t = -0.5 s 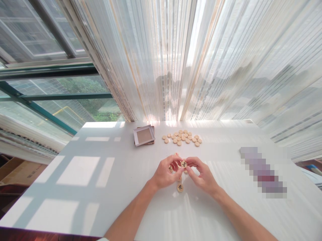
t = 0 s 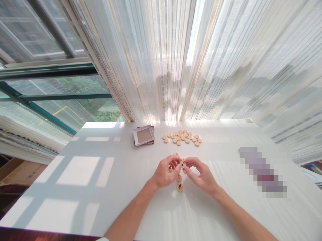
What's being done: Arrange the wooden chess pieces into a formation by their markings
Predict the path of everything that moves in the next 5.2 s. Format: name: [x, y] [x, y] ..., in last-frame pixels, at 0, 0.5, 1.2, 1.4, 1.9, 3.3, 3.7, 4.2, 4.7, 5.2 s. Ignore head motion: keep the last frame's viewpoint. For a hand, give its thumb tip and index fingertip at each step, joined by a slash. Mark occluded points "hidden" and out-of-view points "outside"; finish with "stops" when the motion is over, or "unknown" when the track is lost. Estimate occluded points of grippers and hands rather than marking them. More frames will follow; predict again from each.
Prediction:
round wooden chess piece with black marking: [184, 164] [182, 163] [183, 164] [183, 164] [184, 165] [185, 162] [194, 153] [184, 152] [182, 152] [183, 154]
left hand: [182, 166]/[183, 162] [182, 165]/[181, 164] [183, 169]/[183, 161] [183, 170]/[183, 161] [183, 171]/[185, 164] [182, 166]/[184, 159] [167, 151]/[168, 148] [163, 147]/[164, 146] stops
right hand: [186, 168]/[184, 162] [185, 170]/[181, 167] [187, 167]/[184, 162] [187, 167]/[184, 162] [185, 167]/[186, 164] [188, 163]/[187, 162] [196, 152]/[195, 151] [185, 151]/[185, 153] [182, 151]/[184, 155] [188, 148]/[186, 150]

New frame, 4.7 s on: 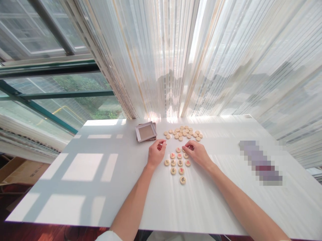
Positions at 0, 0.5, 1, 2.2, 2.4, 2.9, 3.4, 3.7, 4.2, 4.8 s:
round wooden chess piece with black marking: [198, 139] [198, 139] [199, 138] [183, 151] stops
left hand: [165, 143]/[166, 142] [165, 143]/[166, 142] [165, 144]/[166, 143] [182, 158]/[182, 152] [182, 159]/[181, 152] [181, 158]/[183, 150] [181, 157]/[183, 148] [181, 156]/[182, 149] stops
right hand: [184, 147]/[186, 150] [190, 143]/[188, 145] [200, 141]/[198, 139] [186, 151]/[185, 153] [185, 152]/[185, 154] [186, 151]/[185, 152] [184, 155]/[183, 151] stops

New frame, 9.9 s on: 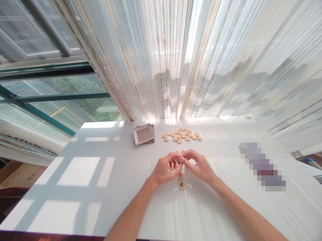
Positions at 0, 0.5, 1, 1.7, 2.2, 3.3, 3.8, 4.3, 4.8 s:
left hand: [181, 166]/[182, 159] [181, 164]/[180, 157] [179, 160]/[179, 155] [180, 159]/[179, 156] [179, 159]/[178, 154] [183, 167]/[183, 160] stops

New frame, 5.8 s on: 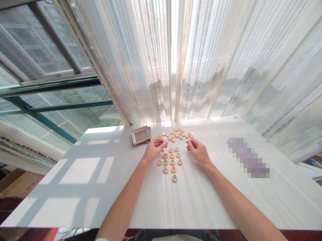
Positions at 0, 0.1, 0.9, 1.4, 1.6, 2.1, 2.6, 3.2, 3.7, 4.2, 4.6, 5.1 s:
round wooden chess piece with black marking: [165, 143] [167, 142] [176, 144] stops
left hand: [167, 142]/[164, 142] [170, 143]/[169, 141] [177, 143]/[177, 143] [172, 139]/[172, 140] [165, 142]/[165, 144] [160, 144]/[160, 146] stops
right hand: [188, 141]/[186, 144] [187, 141]/[186, 145] [187, 142]/[186, 145] [186, 143]/[184, 143] [184, 147]/[178, 143] [184, 150]/[177, 148] [180, 157]/[185, 159] [180, 159]/[183, 161] [180, 158]/[183, 160] [179, 154]/[183, 157] [182, 150]/[177, 149] [184, 148]/[177, 144]

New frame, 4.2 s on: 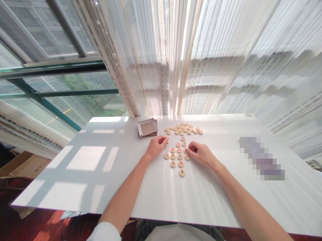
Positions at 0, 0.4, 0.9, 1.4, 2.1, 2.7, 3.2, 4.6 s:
round wooden chess piece: [200, 133] [200, 133] [200, 133] [200, 133] [200, 133] [200, 133] [200, 133] [189, 143]
right hand: [187, 149]/[190, 152] [190, 145]/[184, 144] [192, 143]/[184, 138] [194, 141]/[188, 137] [189, 154]/[193, 157] [188, 149]/[193, 154] [191, 145]/[194, 151] [190, 146]/[188, 143]

